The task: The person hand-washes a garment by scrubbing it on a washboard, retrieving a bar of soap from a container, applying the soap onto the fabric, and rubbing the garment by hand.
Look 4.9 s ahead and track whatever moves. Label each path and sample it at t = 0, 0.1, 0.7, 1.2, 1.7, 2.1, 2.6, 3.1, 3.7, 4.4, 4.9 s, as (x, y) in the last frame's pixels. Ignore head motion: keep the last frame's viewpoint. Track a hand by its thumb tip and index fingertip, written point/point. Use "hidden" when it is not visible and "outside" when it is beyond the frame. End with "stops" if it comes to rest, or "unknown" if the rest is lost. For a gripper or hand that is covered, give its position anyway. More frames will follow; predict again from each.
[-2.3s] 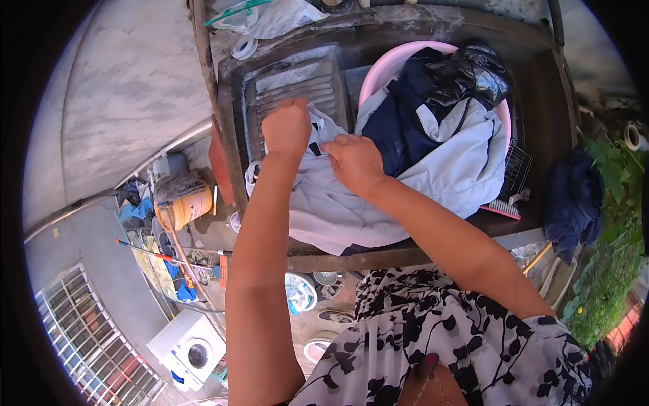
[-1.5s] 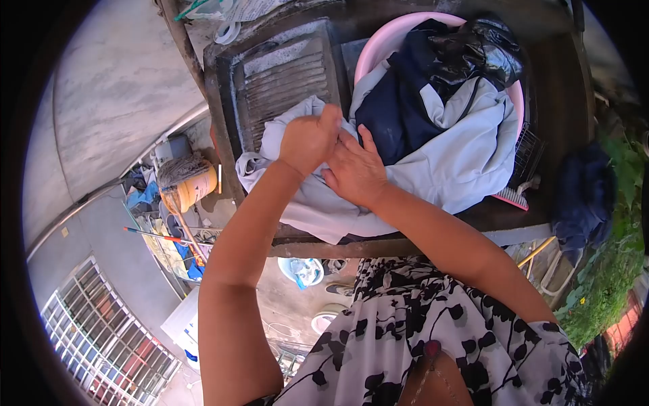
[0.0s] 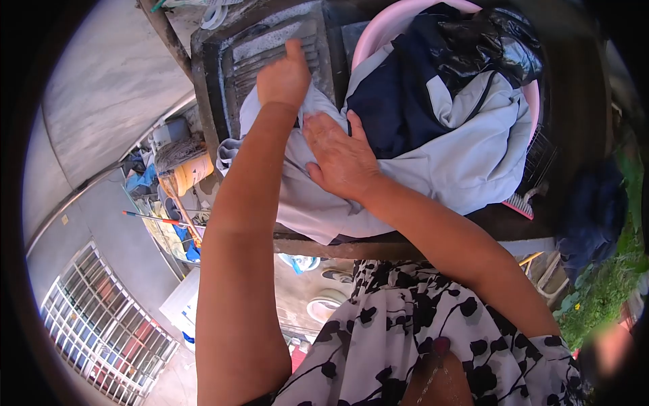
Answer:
left hand: (303, 62)/(297, 57) (313, 84)/(305, 76) (312, 94)/(307, 91) (307, 59)/(301, 59) (299, 53)/(292, 50) (297, 48)/(290, 48) (309, 74)/(304, 72) (331, 105)/(327, 102) (288, 70)/(286, 68) (237, 39)/(235, 38) (228, 86)/(224, 83)

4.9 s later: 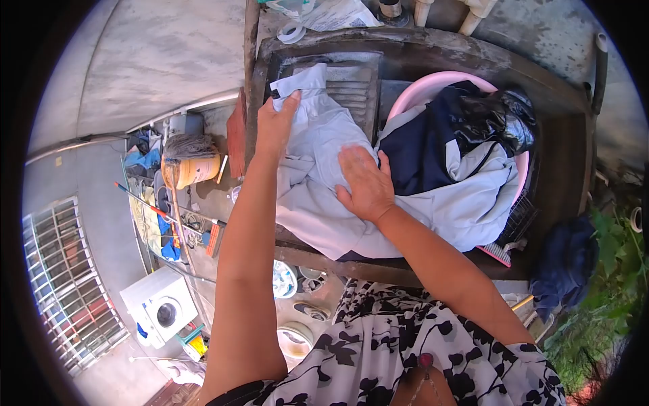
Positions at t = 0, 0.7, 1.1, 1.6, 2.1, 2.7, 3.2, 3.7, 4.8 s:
light gray and navy jacket: (398, 193) (398, 194) (402, 193) (402, 191) (397, 190) (389, 186) (374, 187) (404, 192) (397, 183)
left hand: (298, 98)/(292, 95) (348, 161)/(343, 147) (349, 141)/(347, 123) (372, 174)/(365, 160) (352, 145)/(346, 133) (335, 96)/(327, 86) (335, 95)/(327, 83) (366, 186)/(368, 170) (345, 102)/(337, 92)
right hand: (341, 188)/(342, 155) (342, 190)/(343, 163) (341, 187)/(343, 157) (342, 191)/(345, 161) (344, 198)/(344, 174) (445, 102)/(437, 103) (376, 82)/(361, 92) (349, 199)/(346, 168) (343, 191)/(340, 164)

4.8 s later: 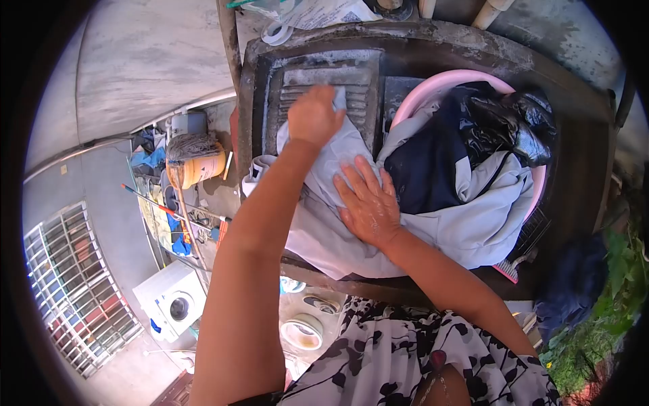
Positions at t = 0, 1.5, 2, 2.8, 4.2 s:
light gray and navy jacket: (401, 203) (368, 255) (411, 196) (405, 205) (395, 192)
left hand: (342, 110)/(332, 98) (217, 215)/(211, 202) (312, 99)/(286, 79) (334, 147)/(325, 133) (338, 110)/(324, 101)
right hand: (342, 213)/(337, 183) (333, 299)/(312, 281) (341, 226)/(336, 181) (336, 233)/(341, 192) (452, 98)/(445, 95)

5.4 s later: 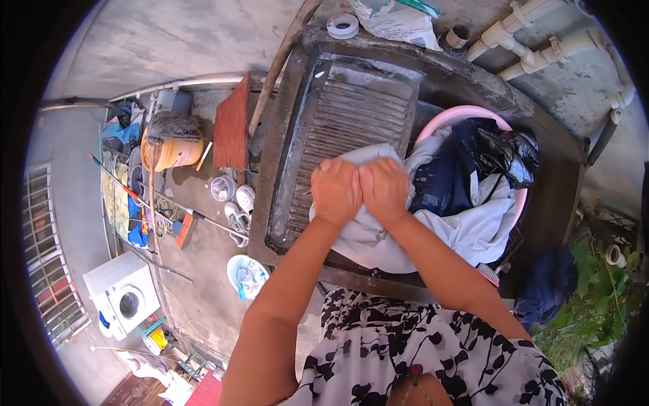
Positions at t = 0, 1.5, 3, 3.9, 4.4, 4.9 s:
light gray and navy jacket: (416, 208) (404, 190) (434, 194) (444, 217) (426, 215) (420, 213)
left hand: (359, 169)/(352, 172) (334, 85)/(333, 79) (370, 166)/(367, 163) (352, 138)/(334, 108) (371, 151)/(373, 131) (391, 140)/(382, 139)
right hand: (362, 170)/(366, 175) (355, 107)/(361, 114) (360, 106)/(363, 112) (416, 199)/(411, 191) (356, 219)/(370, 176) (354, 215)/(371, 174)

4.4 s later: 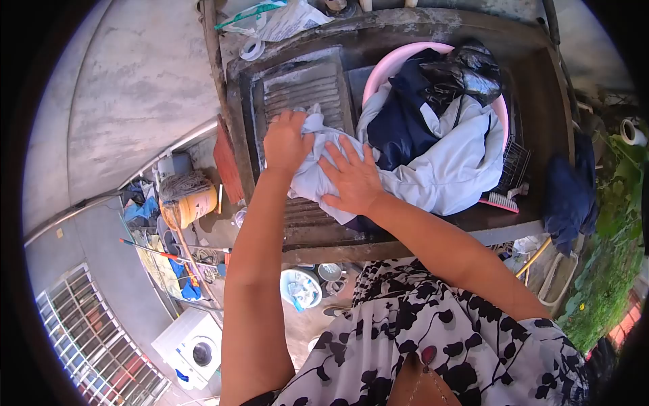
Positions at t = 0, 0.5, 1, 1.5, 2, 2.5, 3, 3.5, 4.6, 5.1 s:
light gray and navy jacket: (390, 167) (386, 168) (385, 167) (383, 165) (383, 162) (387, 161) (374, 157) (386, 160) (393, 160) (394, 159)
left hand: (313, 135)/(306, 119) (329, 117)/(320, 120) (328, 117)/(320, 120) (326, 104)/(315, 113) (332, 114)/(320, 122) (273, 80)/(279, 89) (276, 130)/(253, 121) (283, 111)/(264, 108) (320, 95)/(308, 104) (320, 97)/(307, 108)
right hand: (326, 197)/(320, 156) (324, 195)/(323, 154) (324, 193)/(321, 153) (319, 190)/(319, 150) (318, 188)/(317, 149) (328, 172)/(320, 155) (352, 125)/(350, 122) (320, 185)/(325, 142) (322, 187)/(330, 142) (322, 191)/(329, 145)

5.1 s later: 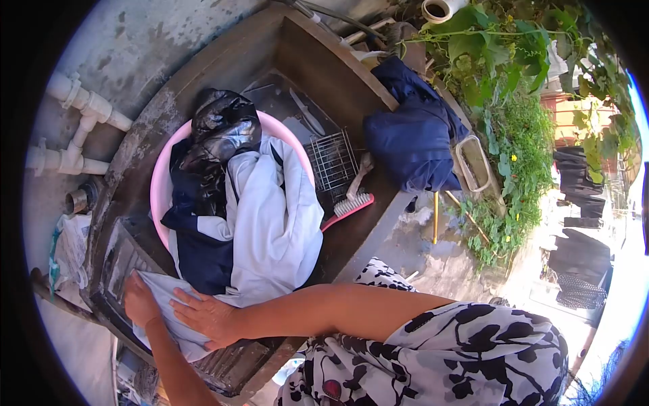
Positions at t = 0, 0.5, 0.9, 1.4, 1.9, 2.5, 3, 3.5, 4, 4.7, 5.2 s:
light gray and navy jacket: (231, 266) (227, 277) (226, 280) (219, 286) (219, 286) (215, 282) (213, 286) (217, 284) (219, 284) (219, 286) (216, 299)
left hand: (142, 275)/(145, 289) (144, 276)/(148, 291) (133, 272)/(137, 287) (142, 274)/(146, 288) (182, 292)/(183, 304) (146, 268)/(148, 281) (123, 268)/(111, 271) (130, 260)/(132, 271) (123, 261)/(119, 259) (139, 272)/(131, 280) (105, 312)/(106, 320)
right hand: (209, 347)/(178, 315) (208, 345)/(178, 314) (207, 345)/(179, 315) (206, 344)/(177, 316) (209, 344)/(181, 318) (206, 343)/(179, 316) (207, 340)/(179, 313) (207, 342)/(178, 315) (207, 342)/(179, 316) (211, 343)/(181, 318) (222, 353)/(198, 353)

